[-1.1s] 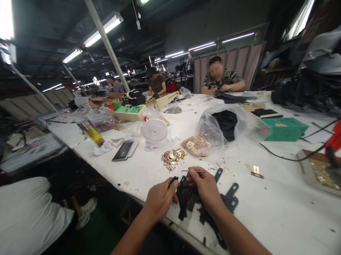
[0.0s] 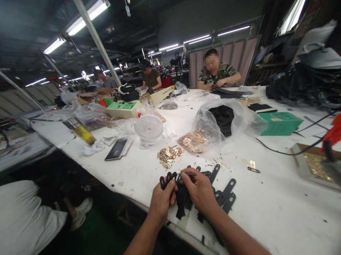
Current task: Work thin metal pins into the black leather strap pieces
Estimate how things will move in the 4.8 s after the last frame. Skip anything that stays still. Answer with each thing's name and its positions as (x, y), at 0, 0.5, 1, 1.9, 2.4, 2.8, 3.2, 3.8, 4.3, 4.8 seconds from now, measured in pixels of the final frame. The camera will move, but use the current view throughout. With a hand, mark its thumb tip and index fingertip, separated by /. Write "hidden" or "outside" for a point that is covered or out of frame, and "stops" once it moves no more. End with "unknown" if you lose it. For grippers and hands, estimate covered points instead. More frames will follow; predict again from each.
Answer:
thin metal pin tool: (187, 174) (186, 176) (190, 175) (183, 183) (181, 183) (184, 180) (185, 178) (190, 176) (187, 179) (187, 178)
left hand: (175, 180)/(176, 189) (177, 182)/(177, 190) (177, 181)/(178, 190) (177, 184)/(177, 188) (177, 182)/(176, 190) (179, 183)/(179, 186) (179, 182)/(180, 186) (180, 182)/(181, 185) (180, 182)/(178, 174) (179, 182)/(181, 178)
right hand: (184, 173)/(181, 176) (182, 175)/(180, 179) (186, 173)/(183, 177) (179, 184)/(177, 185) (178, 185)/(176, 186) (181, 179)/(178, 181) (181, 178)/(178, 181) (183, 175)/(182, 180) (181, 177)/(179, 181) (181, 178)/(177, 179)

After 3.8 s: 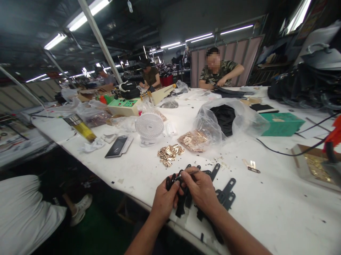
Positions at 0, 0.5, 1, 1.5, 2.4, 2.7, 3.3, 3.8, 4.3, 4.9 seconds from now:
thin metal pin tool: (191, 174) (187, 177) (188, 177) (186, 177) (194, 170) (194, 169) (194, 168) (185, 177) (184, 179) (195, 171)
left hand: (180, 180)/(181, 183) (180, 180)/(178, 173) (179, 180)/(181, 176) (179, 180)/(181, 192) (179, 181)/(180, 180) (178, 179)/(180, 180) (178, 177)/(178, 175) (179, 178)/(179, 174) (179, 179)/(179, 174) (179, 179)/(179, 179)
right hand: (184, 173)/(182, 179) (182, 175)/(179, 179) (182, 176)/(178, 177) (181, 177)/(177, 178) (187, 169)/(184, 172) (187, 167)/(183, 171) (188, 167)/(185, 171) (181, 178)/(176, 177) (180, 180)/(174, 178) (187, 168)/(187, 177)

